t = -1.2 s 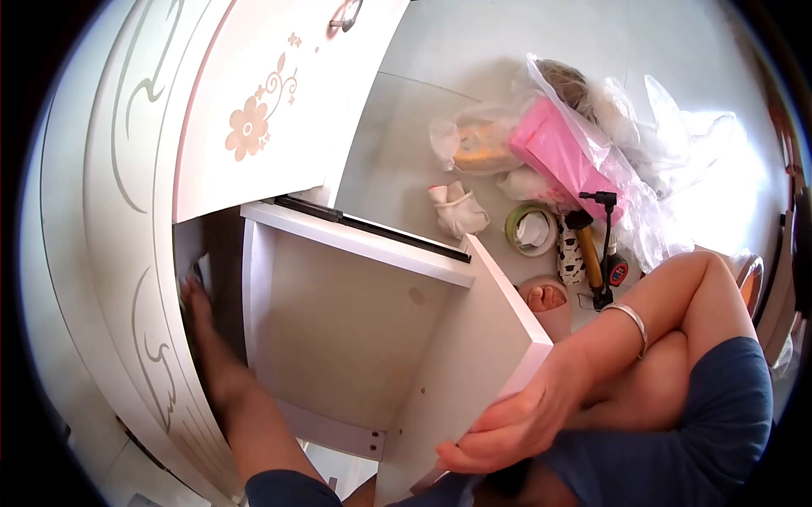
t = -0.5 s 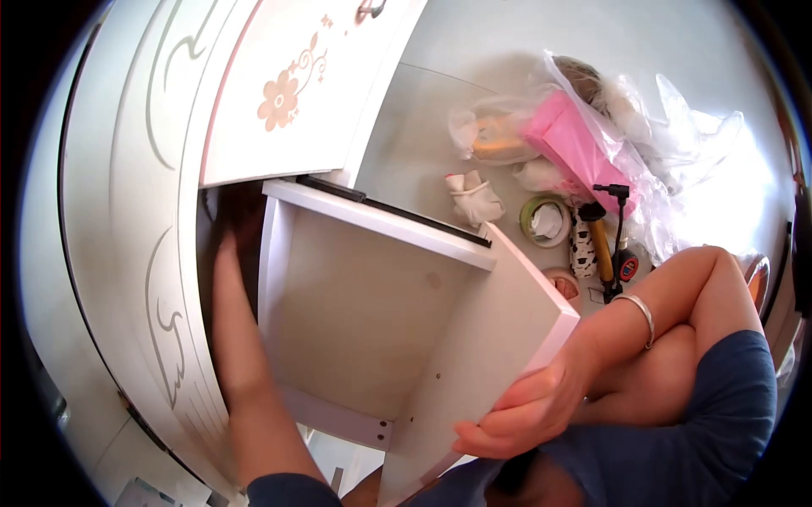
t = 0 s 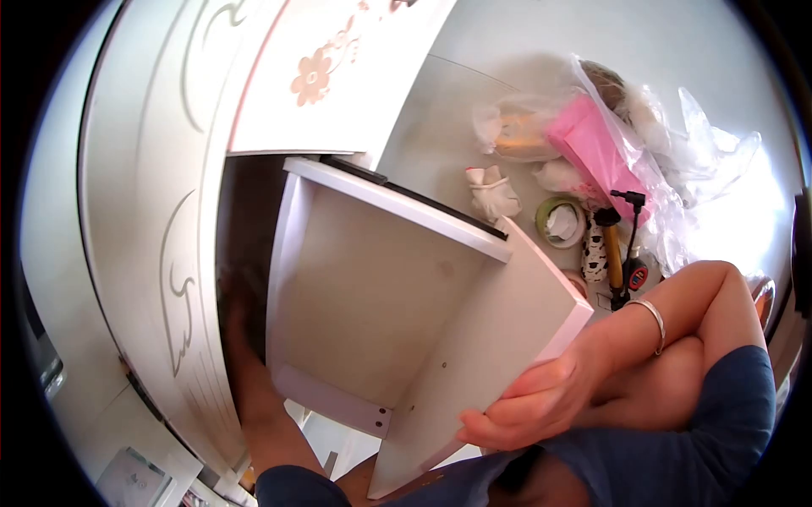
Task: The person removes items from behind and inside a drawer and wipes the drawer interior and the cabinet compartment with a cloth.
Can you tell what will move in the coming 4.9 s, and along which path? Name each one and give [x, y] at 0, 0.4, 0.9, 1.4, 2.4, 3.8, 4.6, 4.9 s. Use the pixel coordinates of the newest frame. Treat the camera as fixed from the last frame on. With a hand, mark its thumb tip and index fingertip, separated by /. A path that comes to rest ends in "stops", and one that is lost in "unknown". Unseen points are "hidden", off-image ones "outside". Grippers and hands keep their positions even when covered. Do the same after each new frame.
left hand: [229, 275]/[215, 280] [255, 182]/[231, 174] [226, 261]/[214, 263] [242, 184]/[234, 178] [233, 262]/[220, 269] [218, 219]/[213, 223] [248, 226]/[251, 228] [253, 262]/[255, 265]

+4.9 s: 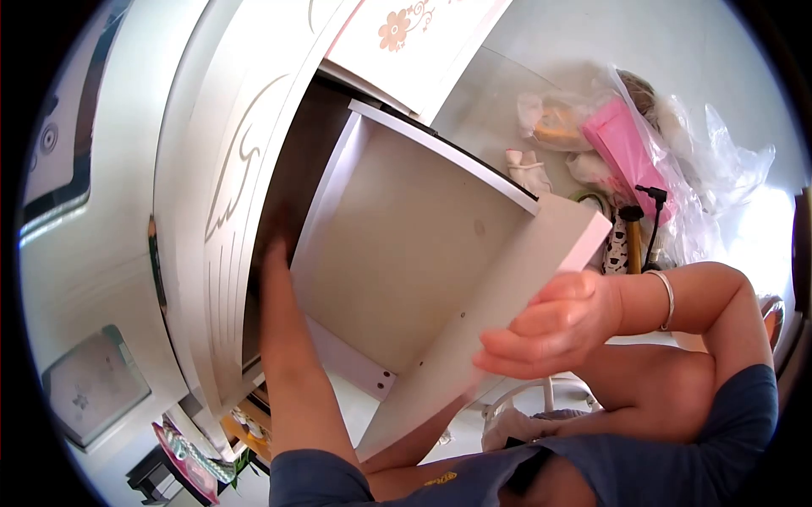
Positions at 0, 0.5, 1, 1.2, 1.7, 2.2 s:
white wiping cloth: hidden [270, 239] [267, 219] [266, 212] [282, 125] [263, 212]
left hand: [288, 210]/[289, 214] [259, 227]/[261, 228] [287, 201]/[295, 207] [257, 183]/[253, 187] [290, 128]/[283, 123] [283, 214]/[279, 222]
right hand: [515, 347]/[494, 350] [515, 339]/[493, 351] [520, 344]/[494, 344] [521, 337]/[498, 339] [509, 338]/[490, 332] [523, 347]/[505, 346]

